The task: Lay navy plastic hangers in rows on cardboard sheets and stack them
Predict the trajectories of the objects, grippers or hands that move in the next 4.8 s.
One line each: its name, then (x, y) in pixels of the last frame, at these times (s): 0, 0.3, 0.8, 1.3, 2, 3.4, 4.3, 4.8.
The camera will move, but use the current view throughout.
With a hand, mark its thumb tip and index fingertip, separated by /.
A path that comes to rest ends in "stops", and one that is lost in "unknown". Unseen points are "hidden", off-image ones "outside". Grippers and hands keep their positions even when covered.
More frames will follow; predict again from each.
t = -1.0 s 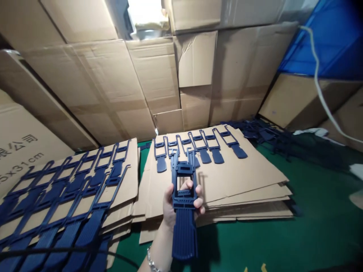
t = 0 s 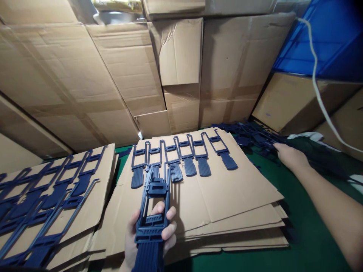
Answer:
bunch of navy plastic hangers: (151, 225) (150, 231) (152, 238) (151, 270) outside outside outside outside
navy plastic hanger: hidden hidden (305, 64) (160, 175) (165, 185) (132, 229) (129, 228) (123, 228)
navy plastic hanger: hidden hidden (279, 133) (153, 245) (165, 259) hidden hidden hidden
left hand: (142, 211)/(157, 214) (140, 213)/(157, 216) (142, 215)/(160, 212) (135, 233)/(164, 222) (146, 250)/(158, 252) outside outside outside

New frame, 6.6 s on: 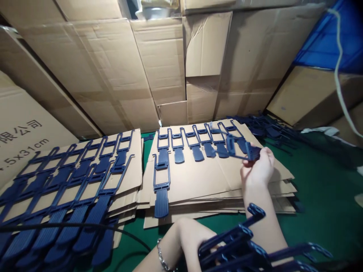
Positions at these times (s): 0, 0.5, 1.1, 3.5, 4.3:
bunch of navy plastic hangers: (250, 249) (247, 263) (257, 263) (208, 209) (267, 264)
navy plastic hanger: (241, 147) (221, 179) (202, 180) (182, 183) (182, 183)
navy plastic hanger: hidden hidden hidden (247, 204) (211, 190)
left hand: outside outside outside (218, 198)/(224, 188) outside
right hand: (262, 148)/(265, 148) (237, 186)/(245, 186) (207, 195)/(216, 203) (262, 232)/(260, 249) (222, 210)/(222, 223)

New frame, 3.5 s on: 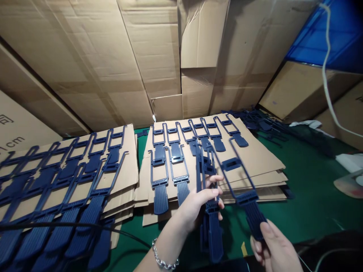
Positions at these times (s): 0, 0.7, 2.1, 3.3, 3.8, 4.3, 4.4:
bunch of navy plastic hangers: (210, 202) (268, 250) hidden (214, 204) (265, 234) (263, 240) (263, 240)
navy plastic hanger: (246, 195) (210, 184) (202, 177) stops
navy plastic hanger: hidden hidden hidden hidden (234, 187) (229, 180) (230, 180)
left hand: (219, 191)/(224, 180) outside unknown
right hand: (259, 220)/(257, 235) (222, 202)/(221, 214) (213, 197)/(213, 215) unknown

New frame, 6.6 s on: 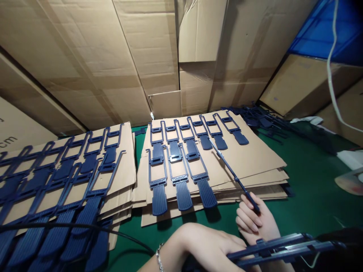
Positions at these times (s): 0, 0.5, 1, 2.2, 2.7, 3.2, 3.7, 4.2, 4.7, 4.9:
bunch of navy plastic hangers: (278, 251) (276, 251) (277, 252) (230, 218) (230, 218) (220, 201) (210, 197) (206, 187) (204, 190) hidden
navy plastic hanger: (235, 178) (237, 177) (225, 175) (222, 172) stops
navy plastic hanger: hidden hidden hidden hidden hidden hidden hidden hidden (216, 192) (240, 186)
left hand: outside outside outside (237, 234)/(253, 246) (239, 232)/(256, 245) (221, 200)/(237, 210) (202, 177)/(220, 188) (210, 187)/(226, 195) (210, 188)/(218, 183) (211, 186)/(215, 182)
right hand: (248, 192)/(253, 208) (250, 193)/(255, 212) (233, 189)/(235, 201) unknown

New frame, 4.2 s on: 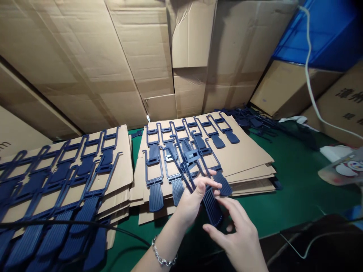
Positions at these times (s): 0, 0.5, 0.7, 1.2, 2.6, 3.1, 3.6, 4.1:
navy plastic hanger: hidden (208, 186) (230, 180) (238, 172) (233, 167) stops
navy plastic hanger: hidden hidden (194, 184) (195, 188) (263, 170) (254, 174) (251, 164) (250, 161)
left hand: (202, 181)/(216, 187) (201, 181)/(209, 177) (202, 179)/(206, 177) (199, 173)/(202, 176) (197, 175)/(204, 173) (204, 180)/(206, 185) (172, 239)/(186, 246) (100, 197)/(120, 191)
right hand: (210, 219)/(215, 200) (218, 215)/(223, 200) (236, 207)/(244, 193) (243, 190)/(251, 187) (269, 197)/(268, 212) (271, 193)/(274, 210) (266, 178)/(268, 192) (274, 159)/(270, 159)

